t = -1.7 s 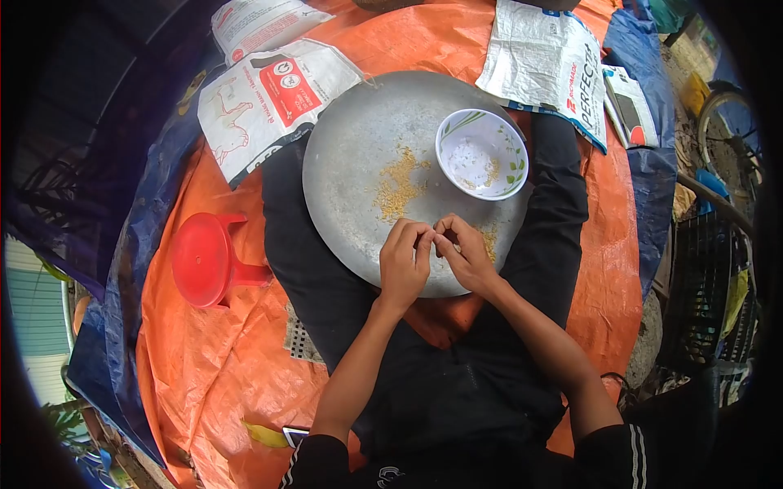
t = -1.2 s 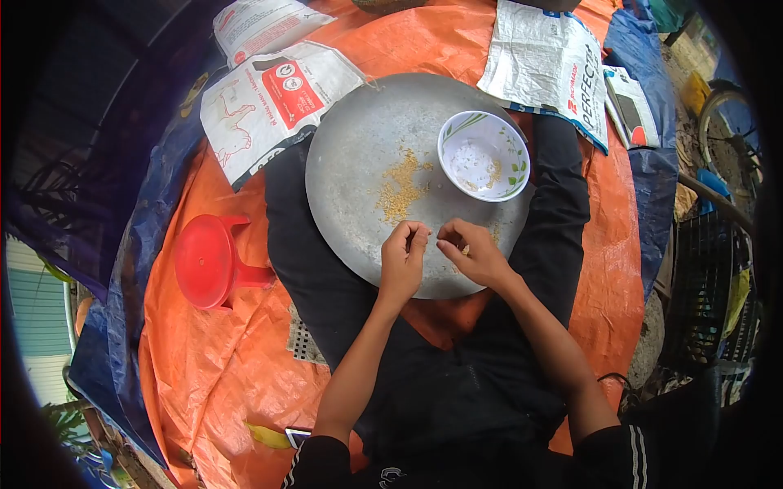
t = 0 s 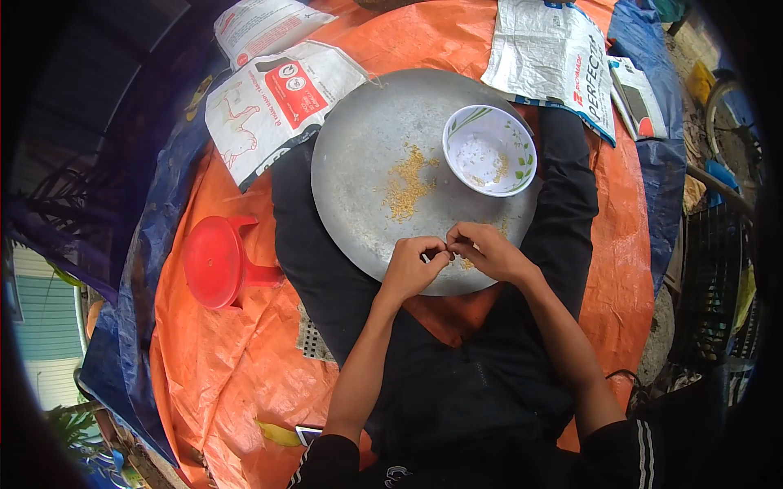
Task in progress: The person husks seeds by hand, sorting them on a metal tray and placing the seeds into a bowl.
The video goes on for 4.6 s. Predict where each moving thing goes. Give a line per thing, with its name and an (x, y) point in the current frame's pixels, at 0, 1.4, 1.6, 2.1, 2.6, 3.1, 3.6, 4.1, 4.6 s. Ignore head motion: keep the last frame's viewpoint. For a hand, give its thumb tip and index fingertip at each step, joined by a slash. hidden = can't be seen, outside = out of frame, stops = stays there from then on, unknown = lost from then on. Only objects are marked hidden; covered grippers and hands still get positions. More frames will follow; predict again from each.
left hand: (447, 253)/(448, 255) (445, 251)/(441, 255) (444, 251)/(438, 254) (444, 250)/(439, 253) (443, 249)/(439, 252) (435, 242)/(437, 248) (454, 250)/(452, 250) (456, 251)/(451, 252) (467, 249)/(465, 242)
right hand: (454, 247)/(453, 242) (452, 249)/(452, 243) (450, 250)/(452, 244) (451, 249)/(453, 243) (450, 250)/(452, 242) (456, 231)/(456, 228) (526, 179)/(519, 183) (555, 176)/(547, 177) (558, 177)/(551, 178)

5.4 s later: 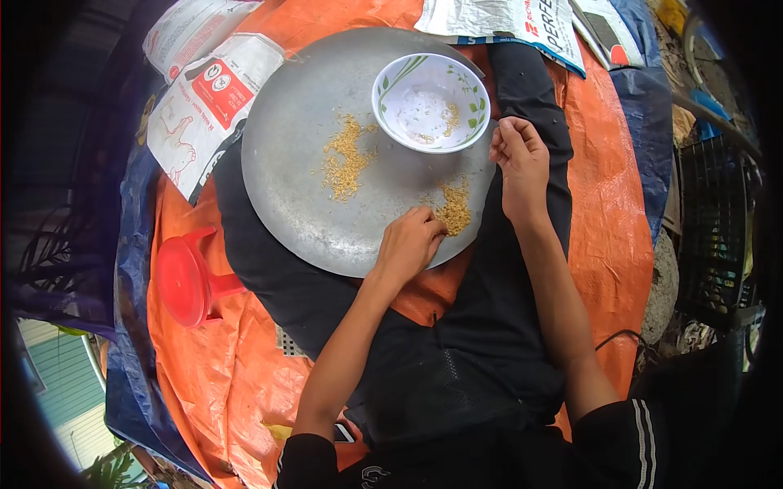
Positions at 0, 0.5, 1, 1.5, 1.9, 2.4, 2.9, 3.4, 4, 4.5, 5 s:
left hand: (441, 236)/(442, 231) (438, 235)/(441, 231) (437, 235)/(440, 230) (435, 241)/(441, 233) (436, 255)/(436, 250) (446, 264)/(441, 260) (430, 113)/(414, 116) (434, 230)/(437, 216) (430, 233)/(426, 210) (355, 197)/(351, 181) (344, 199)/(340, 196)

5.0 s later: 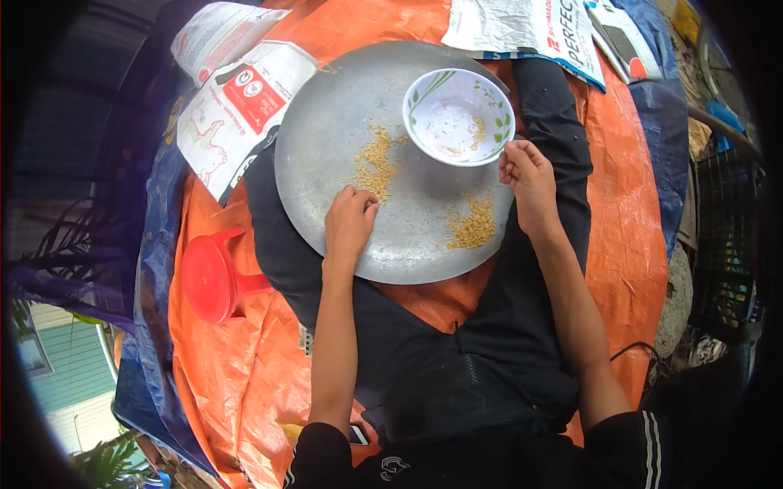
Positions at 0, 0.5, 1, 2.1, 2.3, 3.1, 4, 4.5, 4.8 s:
small yellow seed: hidden hidden (366, 195) (374, 197) (418, 215) (417, 205) (428, 214) (427, 213) (422, 211)
left hand: (374, 207)/(370, 204) (379, 202)/(373, 198) (363, 198)/(362, 195) (374, 199)/(371, 192) (414, 214)/(414, 209) (414, 207)/(410, 205) (422, 217)/(419, 209) (422, 216)/(422, 209) (416, 212)/(416, 203)
right hand: (508, 142)/(504, 152) (504, 143)/(501, 153) (486, 156)/(483, 162) (438, 202)/(442, 196) (420, 220)/(423, 211) (428, 204)/(428, 207) (430, 213)/(432, 215) (430, 215)/(428, 217) (430, 218)/(421, 212)

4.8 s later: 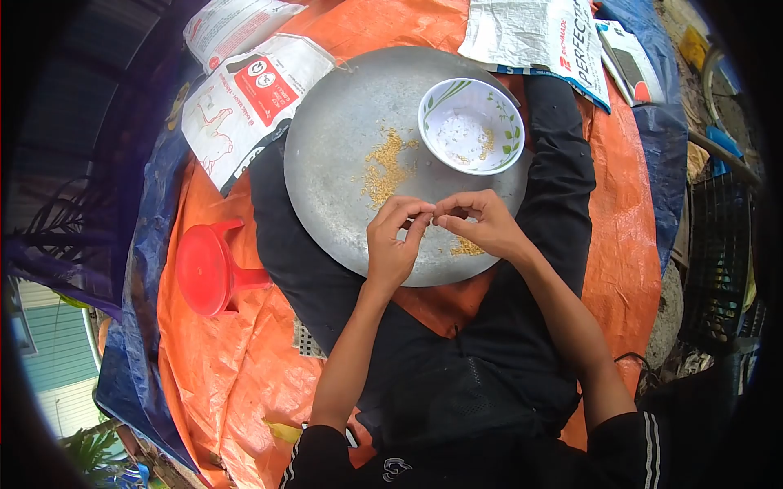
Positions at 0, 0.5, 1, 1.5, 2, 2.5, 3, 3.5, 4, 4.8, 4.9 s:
left hand: (428, 215)/(429, 206) (420, 209)/(422, 201) (426, 212)/(427, 213) (430, 221)/(429, 224) (431, 222)/(429, 227) (433, 224)/(431, 230) (424, 213)/(429, 216) (428, 224)/(428, 221) (425, 225)/(426, 220) (418, 219)/(418, 218) (418, 219)/(418, 218)
right hand: (442, 222)/(433, 215) (438, 229)/(425, 212) (439, 223)/(443, 214) (436, 228)/(441, 219) (438, 230)/(443, 221) (443, 231)/(443, 222) (437, 221)/(441, 214) (437, 223)/(438, 218) (436, 224)/(435, 218) (426, 220)/(425, 213) (425, 220)/(422, 213)

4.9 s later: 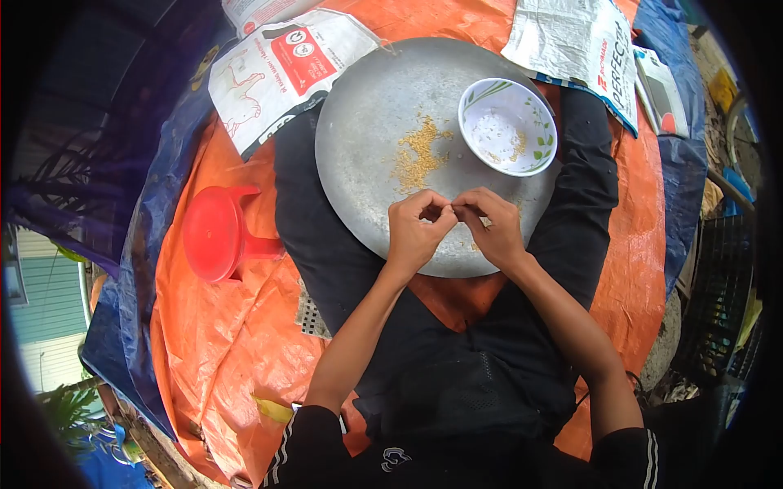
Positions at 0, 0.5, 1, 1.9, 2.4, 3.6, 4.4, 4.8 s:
left hand: (450, 208)/(449, 207) (448, 206)/(449, 205) (449, 203)/(449, 203) (413, 192)/(406, 185) (408, 186)/(404, 183) (444, 147)/(444, 147) (444, 207)/(444, 197) (446, 206)/(443, 197)
right hand: (457, 210)/(456, 203) (458, 208)/(455, 200) (458, 203)/(456, 201) (550, 155)/(543, 152) (549, 156)/(542, 153) (534, 158)/(529, 158) (468, 204)/(469, 197) (461, 212)/(463, 206)

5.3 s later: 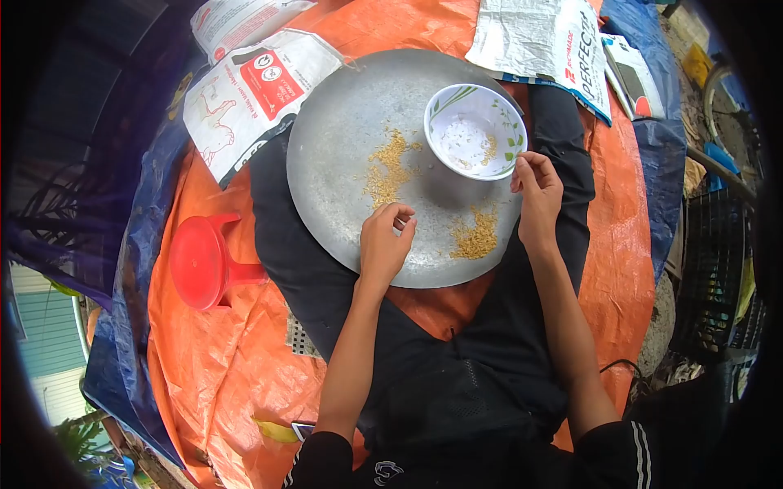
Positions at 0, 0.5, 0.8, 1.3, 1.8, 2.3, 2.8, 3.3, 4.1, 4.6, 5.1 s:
left hand: (413, 221)/(411, 211) (459, 229)/(459, 225) (465, 236)/(464, 232) (469, 237)/(465, 235) (459, 228)/(454, 227) (463, 233)/(462, 223) (473, 219)/(470, 217) (448, 215)/(443, 217) (422, 225)/(421, 233) (427, 229)/(426, 231) (433, 231)/(428, 231)

